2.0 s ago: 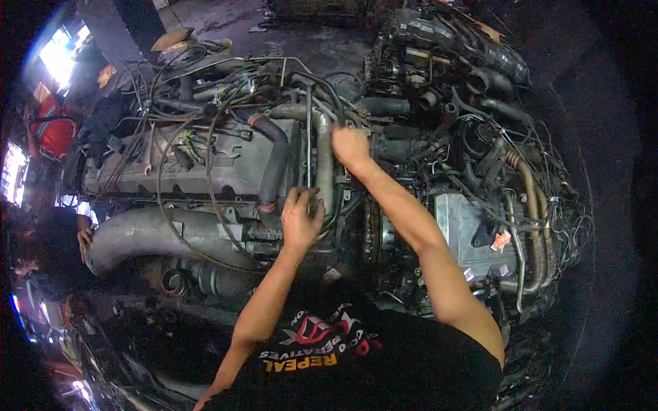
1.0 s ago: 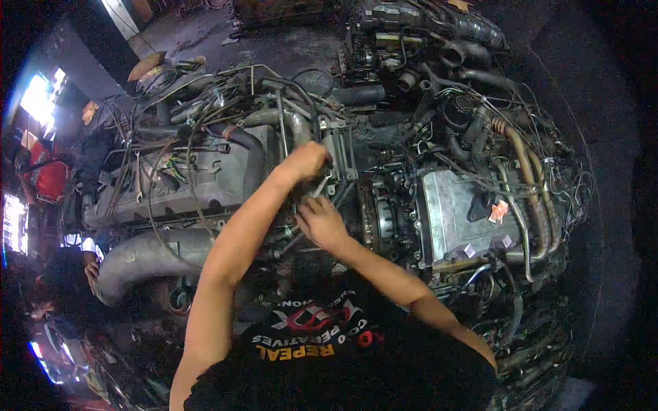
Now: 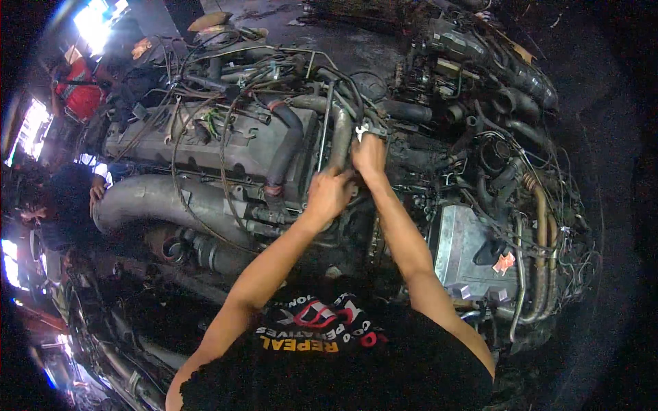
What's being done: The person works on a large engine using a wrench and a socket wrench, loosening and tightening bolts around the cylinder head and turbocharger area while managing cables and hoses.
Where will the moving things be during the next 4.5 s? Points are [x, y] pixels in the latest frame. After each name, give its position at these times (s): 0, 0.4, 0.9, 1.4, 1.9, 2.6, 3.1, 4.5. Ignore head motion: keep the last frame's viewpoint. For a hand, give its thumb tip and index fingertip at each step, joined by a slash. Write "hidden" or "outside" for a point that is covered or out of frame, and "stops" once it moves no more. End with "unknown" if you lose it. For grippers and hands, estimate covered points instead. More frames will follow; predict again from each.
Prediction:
silver combination wrench: [362, 137] [363, 153] [354, 192] [337, 181] [336, 181] [382, 178] [354, 139] [408, 191]
left hand: [348, 186]/[345, 177] [276, 202]/[275, 198] [354, 181]/[349, 165] [340, 165]/[341, 159] [328, 153]/[323, 136] [309, 160]/[306, 143] [301, 149]/[291, 123] [298, 151]/[288, 130]
right hand: [356, 138]/[361, 144] [356, 154]/[354, 153] [357, 181]/[349, 186] [344, 169]/[333, 163] [347, 172]/[339, 170] [404, 174]/[410, 181] [349, 131]/[353, 127] [405, 199]/[405, 193]

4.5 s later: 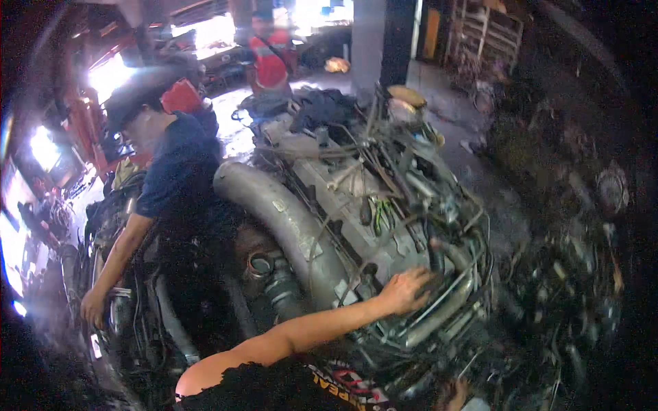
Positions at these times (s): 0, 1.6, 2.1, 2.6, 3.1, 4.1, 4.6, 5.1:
silver combination wrench: [465, 371] [443, 300] [433, 350] [461, 341] [450, 330] [431, 351] [432, 349] [459, 346]
right hand: [458, 375]/[461, 370] [437, 303]/[443, 306] [415, 362]/[419, 357] [478, 340]/[473, 341] [462, 336]/[457, 337] [417, 358]/[417, 359] [420, 353]/[433, 348] [474, 349]/[469, 358]

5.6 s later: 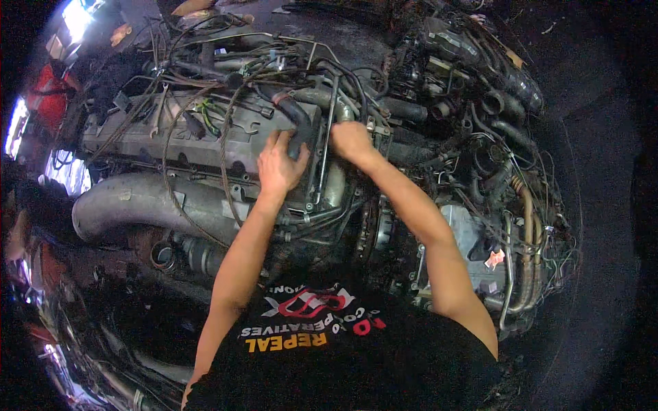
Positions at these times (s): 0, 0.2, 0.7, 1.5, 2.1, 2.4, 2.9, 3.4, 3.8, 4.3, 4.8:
silver combination wrench: [362, 174] [352, 174] [369, 196] [364, 203] [360, 208] [359, 194] [355, 191] [369, 183] [381, 155] [378, 172] [373, 195]
right hand: [339, 138]/[342, 137] [316, 170]/[321, 172] [368, 219]/[368, 214] [323, 146]/[323, 140] [360, 224]/[357, 220] [354, 209]/[353, 205] [348, 198]/[362, 183] [364, 200]/[371, 181] [393, 138]/[393, 142] [333, 180]/[335, 180] [376, 213]/[375, 202]

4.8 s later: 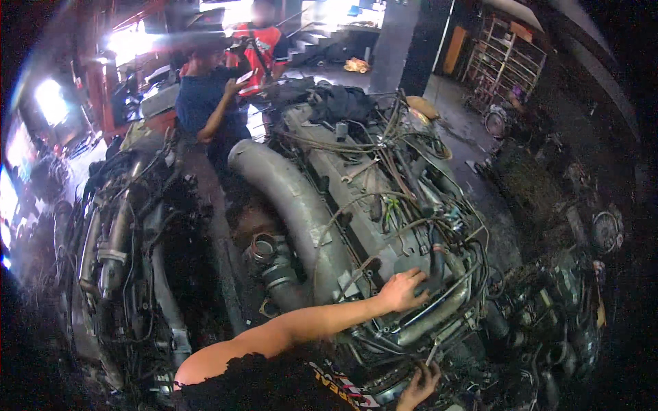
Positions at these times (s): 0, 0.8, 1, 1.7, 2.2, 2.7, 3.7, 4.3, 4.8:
silver combination wrench: [430, 358] [422, 343] [420, 340] [448, 347] [448, 354] [449, 361] [417, 354] [422, 353] [433, 353]
right hand: [420, 370]/[425, 363] [417, 315]/[423, 314] [406, 340]/[409, 339] [465, 350]/[471, 345] [416, 320]/[427, 315] [456, 375]/[451, 374] [404, 365]/[406, 359] [411, 362]/[409, 359] [431, 365]/[438, 360]

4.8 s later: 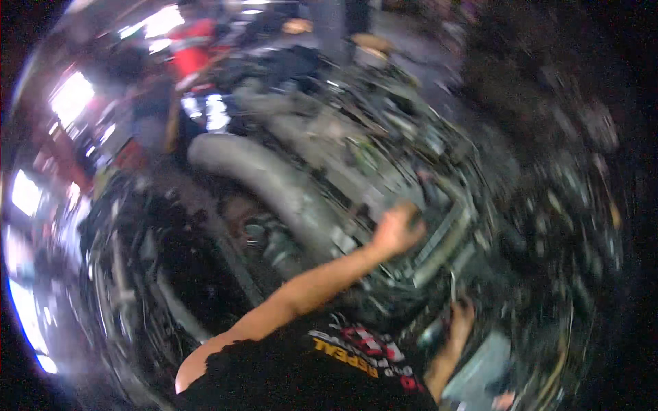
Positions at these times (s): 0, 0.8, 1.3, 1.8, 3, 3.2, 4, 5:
silver combination wrench: [453, 288] [458, 290] [461, 291] [465, 260] [471, 266] [472, 241] [476, 282] [442, 300]
right hand: [454, 301]/[461, 293] [421, 270]/[430, 265] [463, 301]/[468, 290] [476, 239]/[475, 241] [481, 253]/[488, 249] [467, 238]/[478, 229] [487, 289]/[486, 285] [439, 308]/[441, 302]

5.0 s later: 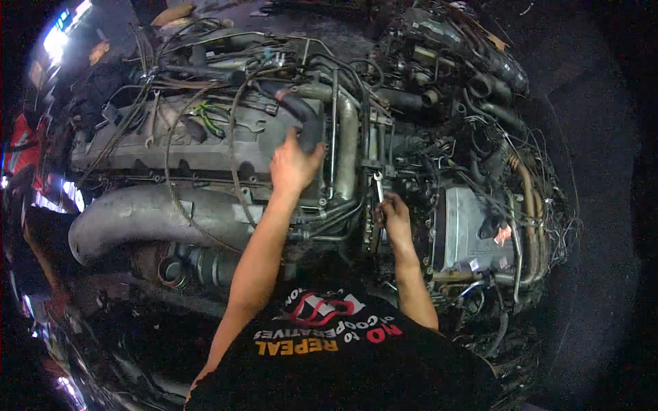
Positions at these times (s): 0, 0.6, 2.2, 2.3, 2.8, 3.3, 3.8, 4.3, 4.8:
silver combination wrench: [380, 192] [374, 181] [400, 163] [396, 149] [369, 168] [406, 164] [393, 179] [391, 176] [391, 167]
right hand: [384, 201]/[381, 195] [374, 184]/[376, 175] [410, 164]/[407, 157] [408, 138]/[406, 140] [349, 191]/[350, 183] [421, 168]/[419, 165] [405, 189]/[403, 187] [406, 180]/[404, 184] [344, 150]/[349, 147]

